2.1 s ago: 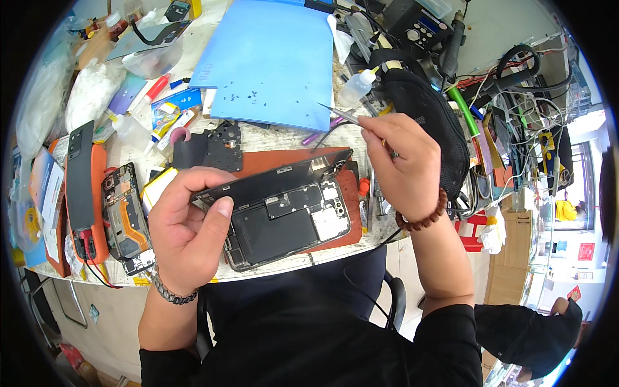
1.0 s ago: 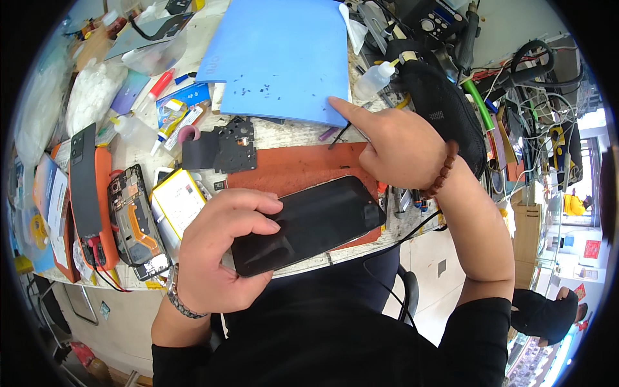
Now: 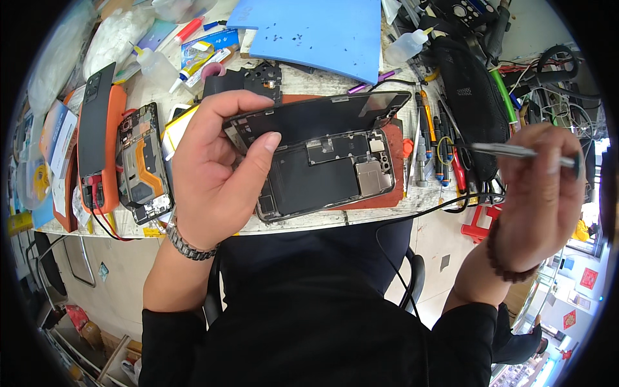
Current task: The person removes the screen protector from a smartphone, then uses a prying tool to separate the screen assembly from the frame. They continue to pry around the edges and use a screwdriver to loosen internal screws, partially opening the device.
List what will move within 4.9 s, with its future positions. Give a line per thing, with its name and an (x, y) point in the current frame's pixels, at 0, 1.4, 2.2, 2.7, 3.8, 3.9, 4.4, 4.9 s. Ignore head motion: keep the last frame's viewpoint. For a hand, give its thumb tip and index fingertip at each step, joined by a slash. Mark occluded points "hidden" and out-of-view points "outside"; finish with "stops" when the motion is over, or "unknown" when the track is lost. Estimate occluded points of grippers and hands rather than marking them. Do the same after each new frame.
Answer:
black smartphone: (321, 157) (308, 157) (306, 158) (310, 157) (322, 153) (323, 154) (323, 154) (299, 147)
silver precision screwdriver: (522, 153) (388, 125) (377, 120) (379, 124) (416, 75) (414, 75) (391, 86) (406, 90)
left hand: (270, 143)/(263, 101) (267, 138)/(259, 85) (263, 140)/(258, 78) (257, 138)/(248, 76) (258, 150)/(246, 96) (259, 150)/(246, 96) (256, 149)/(245, 95) (227, 132)/(221, 89)
right hand: (537, 152)/(538, 134) (367, 126)/(362, 108) (359, 108)/(344, 91) (355, 121)/(349, 105) (422, 83)/(420, 71) (419, 83)/(417, 71) (402, 96)/(387, 73) (372, 103)/(364, 78)

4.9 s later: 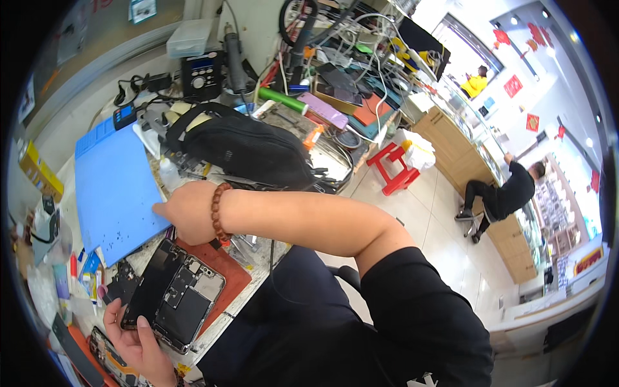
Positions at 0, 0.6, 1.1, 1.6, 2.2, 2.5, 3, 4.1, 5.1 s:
silver precision screwdriver: (190, 206) (197, 202) (198, 258) (185, 264) (190, 269) (190, 268) (189, 270) (181, 274) (184, 282)
left hand: (137, 318)/(115, 297) (150, 317)/(122, 295) (151, 316)/(122, 295) (149, 314)/(120, 294) (145, 313)/(117, 294) (146, 313)/(118, 294) (145, 313)/(117, 294) (146, 312)/(117, 293) (150, 315)/(122, 294)
right hand: (188, 230)/(174, 214) (201, 204)/(181, 195) (200, 249)/(191, 230) (188, 264)/(174, 251) (192, 263)/(176, 254) (192, 263)/(176, 254) (192, 262)/(176, 257) (185, 279)/(163, 277) (189, 287)/(182, 279)

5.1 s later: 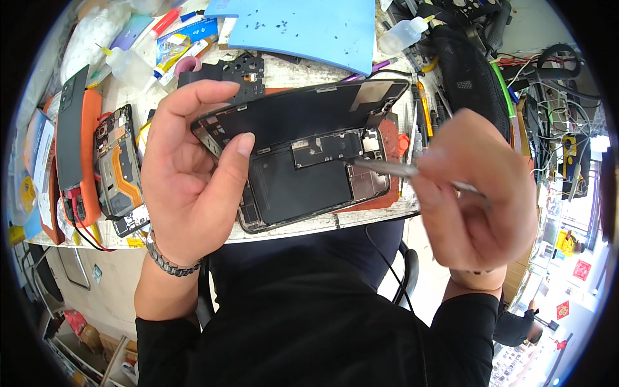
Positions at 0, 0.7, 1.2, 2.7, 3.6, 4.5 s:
silver precision screwdriver: (418, 174) (406, 69) (389, 83) (389, 131) (377, 117) (377, 123)
left hand: (241, 145)/(224, 87) (246, 155)/(229, 98) (246, 154)/(234, 96) (240, 149)/(227, 91) (244, 137)/(223, 80) (244, 145)/(226, 84)
right hand: (410, 183)/(428, 172) (410, 78)/(407, 60) (391, 95)/(369, 49) (382, 132)/(404, 107) (371, 116)/(369, 92) (368, 120)/(349, 104)

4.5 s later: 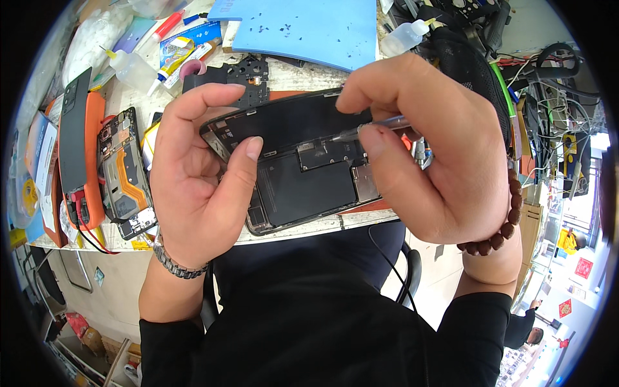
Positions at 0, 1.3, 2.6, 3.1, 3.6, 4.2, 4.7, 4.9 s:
black smartphone: (302, 159) (309, 156) (317, 159) (316, 158) (314, 156) stops
silver precision screwdriver: (382, 126) (394, 144) (395, 87) (398, 98) (509, 148) (413, 158) stops
left hand: (250, 148)/(232, 88) (247, 148)/(227, 88) (249, 160)/(235, 102) (250, 158)/(234, 100) (246, 152)/(230, 95) (247, 150)/(227, 90) stops
right hand: (373, 123)/(355, 108) (389, 143)/(405, 138) (406, 103)/(389, 73) (406, 113)/(376, 63) (511, 142)/(518, 136) (412, 155)/(437, 141) stops

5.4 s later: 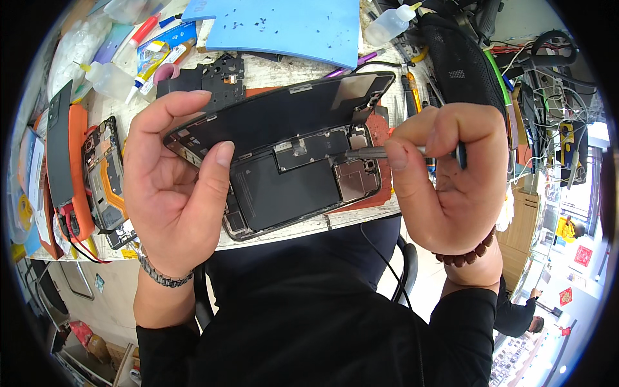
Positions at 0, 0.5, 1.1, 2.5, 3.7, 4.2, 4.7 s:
silver precision screwdriver: (400, 152) (400, 152) (389, 156) (392, 147) (507, 130) (390, 82) (390, 98)
left hand: (220, 147)/(194, 91) (221, 144)/(195, 88) (224, 151)/(198, 91) (227, 159)/(201, 93) (224, 165)/(195, 107) (225, 170)/(202, 116) (227, 163)/(206, 107)
right hand: (400, 145)/(428, 138) (398, 145)/(427, 135) (378, 145)/(375, 128) (380, 139)/(358, 121) (503, 140)/(521, 130) (403, 94)/(395, 77) (391, 112)/(360, 65)

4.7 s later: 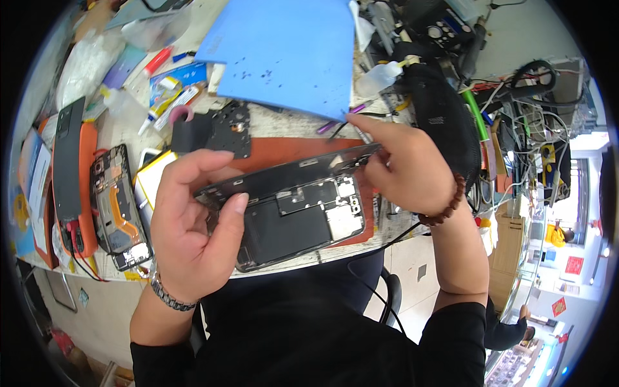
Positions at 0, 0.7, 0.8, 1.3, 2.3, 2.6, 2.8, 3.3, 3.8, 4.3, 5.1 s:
silver precision screwdriver: (375, 147) (473, 175) (477, 179) (404, 201) (391, 198) (391, 188) (391, 185) (395, 192) (426, 219) (391, 131) (466, 178)
left hand: (235, 203)/(221, 154) (239, 195)/(222, 138) (239, 195)/(222, 139) (230, 195)/(210, 143) (227, 195)/(210, 142) (226, 191)/(205, 139) (225, 190)/(202, 138) (226, 196)/(202, 143) (224, 201)/(198, 148) (234, 213)/(223, 184) (228, 205)/(214, 176)
right hand: (375, 159)/(350, 117) (481, 175)/(489, 169) (482, 177)/(491, 169) (400, 196)/(429, 193) (393, 189)/(397, 177) (386, 184)/(380, 166) (387, 183)/(379, 165) (379, 195)/(383, 176) (420, 227)/(443, 220) (401, 146)/(398, 131) (476, 171)/(494, 165)

